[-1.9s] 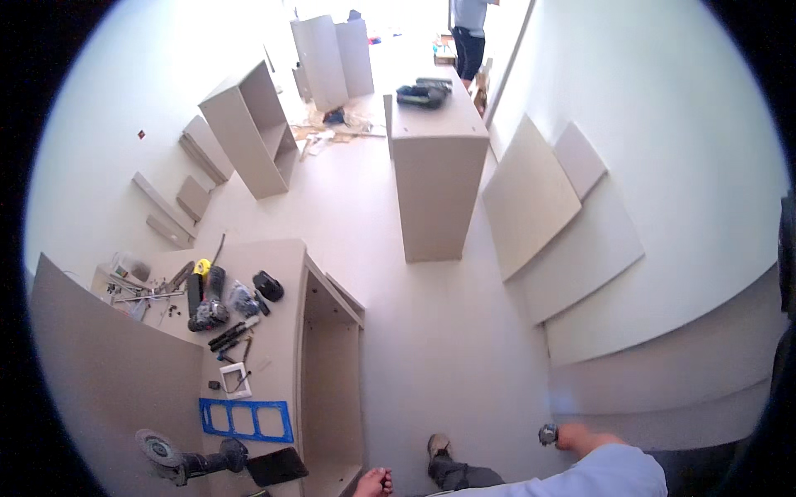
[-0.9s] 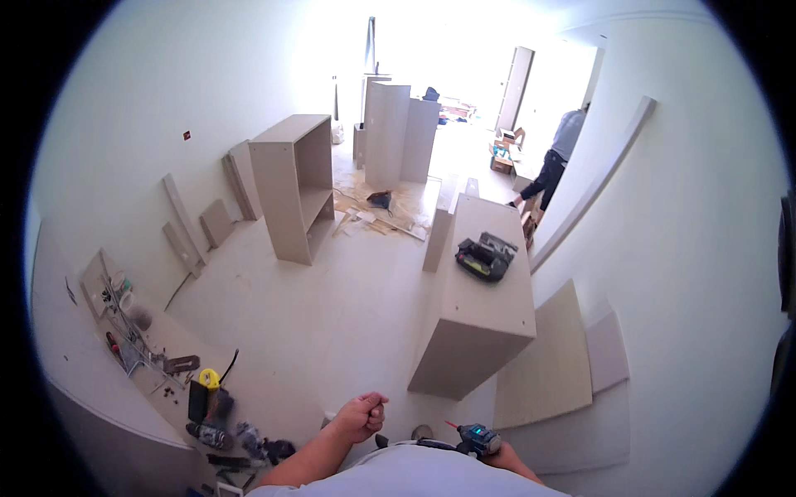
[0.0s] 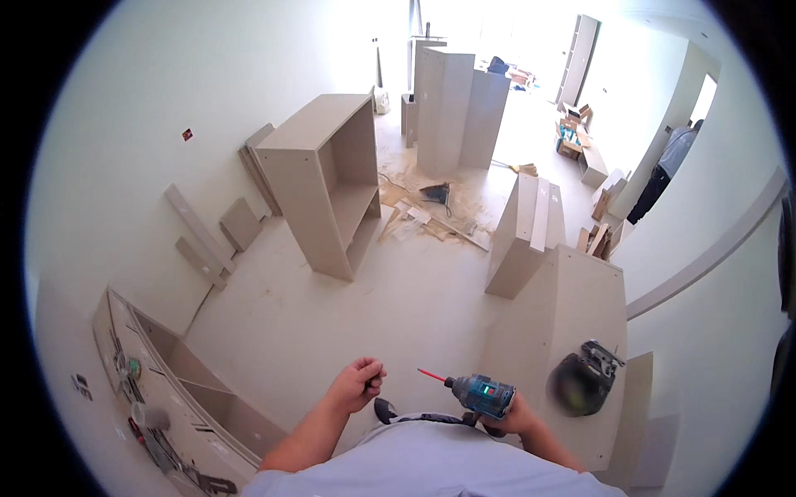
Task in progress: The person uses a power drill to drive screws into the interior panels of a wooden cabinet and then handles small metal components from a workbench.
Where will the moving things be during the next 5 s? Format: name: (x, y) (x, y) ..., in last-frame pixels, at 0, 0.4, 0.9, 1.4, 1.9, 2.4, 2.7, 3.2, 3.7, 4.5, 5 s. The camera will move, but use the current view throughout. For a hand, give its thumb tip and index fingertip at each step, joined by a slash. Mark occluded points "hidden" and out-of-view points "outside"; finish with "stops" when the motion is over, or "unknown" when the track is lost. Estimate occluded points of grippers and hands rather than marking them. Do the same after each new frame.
blue cordless drill with red bit: (483, 395) (442, 322) (434, 222) (422, 165) (400, 155) (372, 190) (359, 201) (360, 201) (359, 201) (358, 201) (367, 194)
handful of small metal fittings and screws: (368, 384) (375, 297) (383, 217) (368, 170) (346, 173) (334, 228) (333, 221) stops
left hand: (375, 362)/(377, 367) (377, 299)/(379, 305) (383, 215)/(386, 221) (364, 178)/(372, 177) (343, 184)/(344, 183) (334, 236)/(332, 235) (333, 232)/(325, 225) (333, 235)/(327, 234) (342, 227)/(340, 228) (347, 223)/(344, 223) (351, 218)/(348, 217)
right hand: (478, 417)/(476, 400) (445, 345)/(439, 331) (441, 236)/(433, 228) (419, 174)/(412, 168) (403, 161)/(396, 158) (377, 193)/(368, 194) (361, 205)/(354, 205) (362, 205)/(356, 205) (362, 205)/(356, 205) (361, 206)/(355, 205) (373, 198)/(367, 198)

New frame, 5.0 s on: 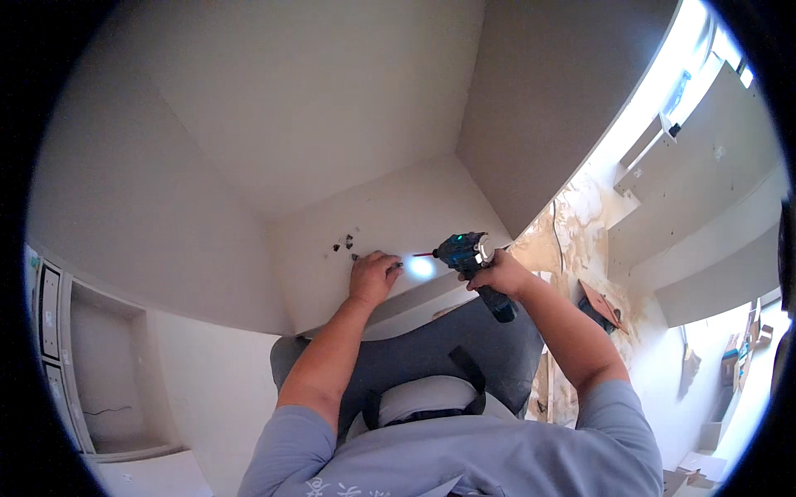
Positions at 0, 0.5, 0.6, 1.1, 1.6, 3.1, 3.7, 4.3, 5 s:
blue cordless drill with red bit: (469, 258) (441, 250) (434, 249) (400, 242) (405, 244) (459, 290) (453, 290) (446, 301) (466, 286)
left hand: (399, 270)/(396, 260) (401, 271)/(398, 262) (401, 271)/(397, 261) (400, 272)/(395, 265) (401, 271)/(395, 264) (359, 232)/(352, 223) (375, 263)/(373, 260) (376, 291)/(376, 291) (355, 263)/(347, 256)
right hand: (471, 286)/(461, 267) (453, 279)/(449, 273) (447, 273)/(448, 271) (426, 258)/(430, 255) (429, 259)/(430, 258) (452, 306)/(441, 295) (450, 312)/(437, 294) (449, 320)/(432, 303) (463, 306)/(449, 288)

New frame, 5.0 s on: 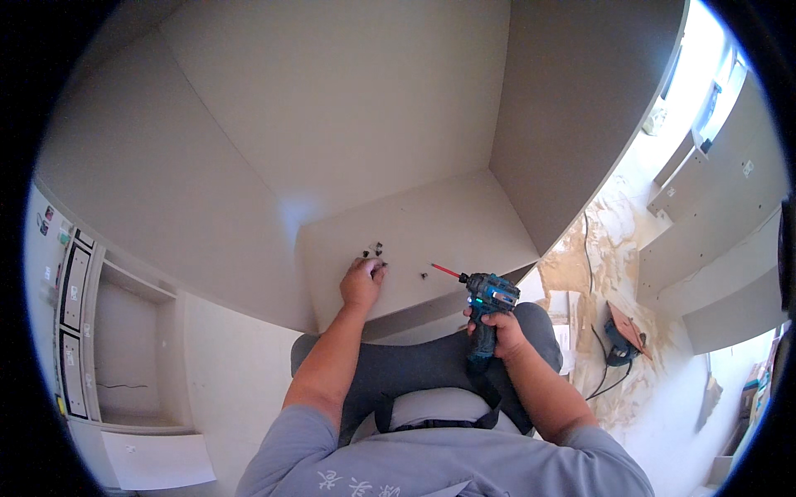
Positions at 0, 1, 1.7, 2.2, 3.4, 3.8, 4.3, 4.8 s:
blue cordless drill with red bit: (490, 301) (496, 306) (508, 277) (436, 196) (385, 180) (390, 178) (379, 186) (400, 180)
small dark metal fitting: (379, 265) (416, 252) (400, 208) (397, 207) hidden hidden hidden (397, 207)
left hand: (384, 271)/(376, 264) (407, 254)/(405, 249) (396, 218)/(395, 211) stops
right hand: (485, 321)/(474, 301) (489, 327)/(479, 306) (497, 295)/(494, 282) (424, 212)/(426, 211) (398, 204)/(400, 198) (397, 205)/(400, 198) (403, 203)/(410, 194) (409, 201)/(418, 195)

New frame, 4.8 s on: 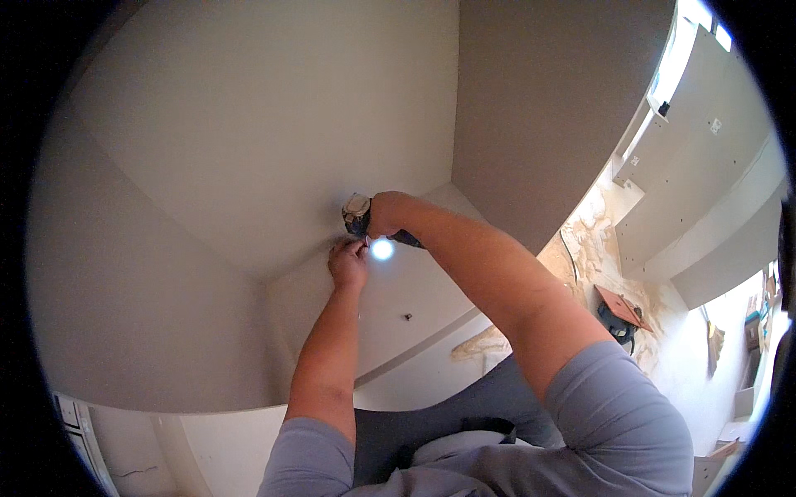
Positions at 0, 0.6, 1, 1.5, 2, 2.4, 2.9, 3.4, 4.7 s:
blue cordless drill with red bit: (361, 216) (445, 248) (511, 334) (480, 331) (480, 329) (485, 328) (468, 350) (472, 341) (493, 330)
left hand: (363, 250)/(362, 244) (362, 249)/(359, 242) (320, 269)/(319, 265) (326, 316)/(324, 306) (390, 353)/(382, 333) (380, 358)/(377, 343) (381, 345)/(386, 340) (389, 336)/(394, 334) (352, 323)/(347, 320)
right hand: (375, 238)/(384, 228) (436, 267)/(436, 260) (500, 342)/(493, 337) (476, 343)/(469, 337) (475, 341)/(468, 335) (478, 339)/(471, 334) (465, 367)/(455, 354) (468, 358)/(458, 349) (489, 347)/(474, 334)

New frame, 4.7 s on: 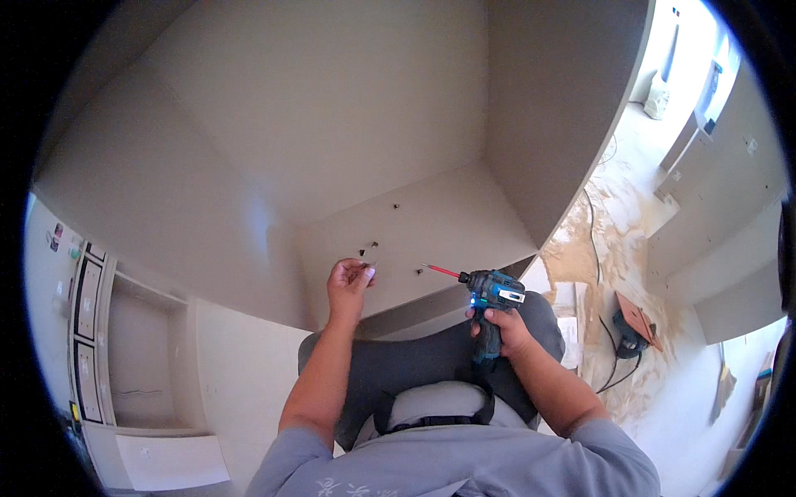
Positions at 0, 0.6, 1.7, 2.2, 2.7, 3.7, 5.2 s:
blue cordless drill with red bit: (494, 298) (447, 311) (394, 286) (400, 280) (409, 276) (400, 244) (316, 55)
small dark metal fitting: (364, 267) (332, 301) (267, 304) (269, 291) (269, 273) (293, 200) outside
left hand: (369, 269)/(365, 266) (343, 308)/(339, 297) (290, 308)/(283, 298) (287, 296)/(277, 283) (301, 276)/(293, 260) (308, 216)/(299, 181) (292, 383)/(293, 376)
right hand: (486, 313)/(477, 300) (443, 340)/(427, 313) (392, 317)/(368, 290) (401, 309)/(376, 286) (396, 315)/(375, 285) (392, 280)/(362, 255) (267, 77)/(271, 41)

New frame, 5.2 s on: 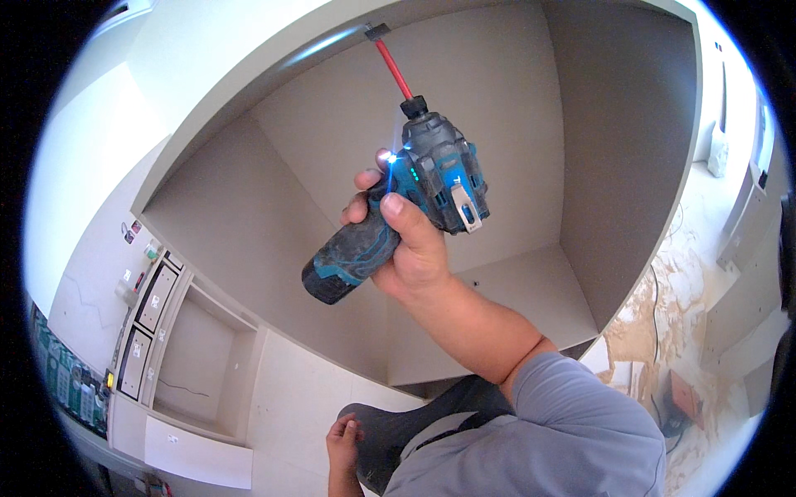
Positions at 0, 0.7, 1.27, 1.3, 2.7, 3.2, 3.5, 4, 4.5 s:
blue cordless drill with red bit: (423, 184) (418, 175) (417, 174) (416, 174) (540, 346) (513, 349) (509, 354) (523, 350) (534, 342)
left hand: (352, 422)/(354, 417) (356, 422)/(358, 418) (358, 423)/(360, 418) (358, 422)/(360, 418) (448, 335)/(443, 332) (438, 331)/(442, 331) (439, 340)/(444, 341) (459, 333)/(462, 329) (431, 320)/(429, 318)
right hand: (387, 203)/(384, 160) (378, 192)/(379, 152) (374, 191)/(377, 149) (373, 190)/(377, 148) (526, 363)/(526, 350) (501, 368)/(499, 354) (500, 375)/(496, 357) (511, 369)/(508, 352) (520, 359)/(518, 345)

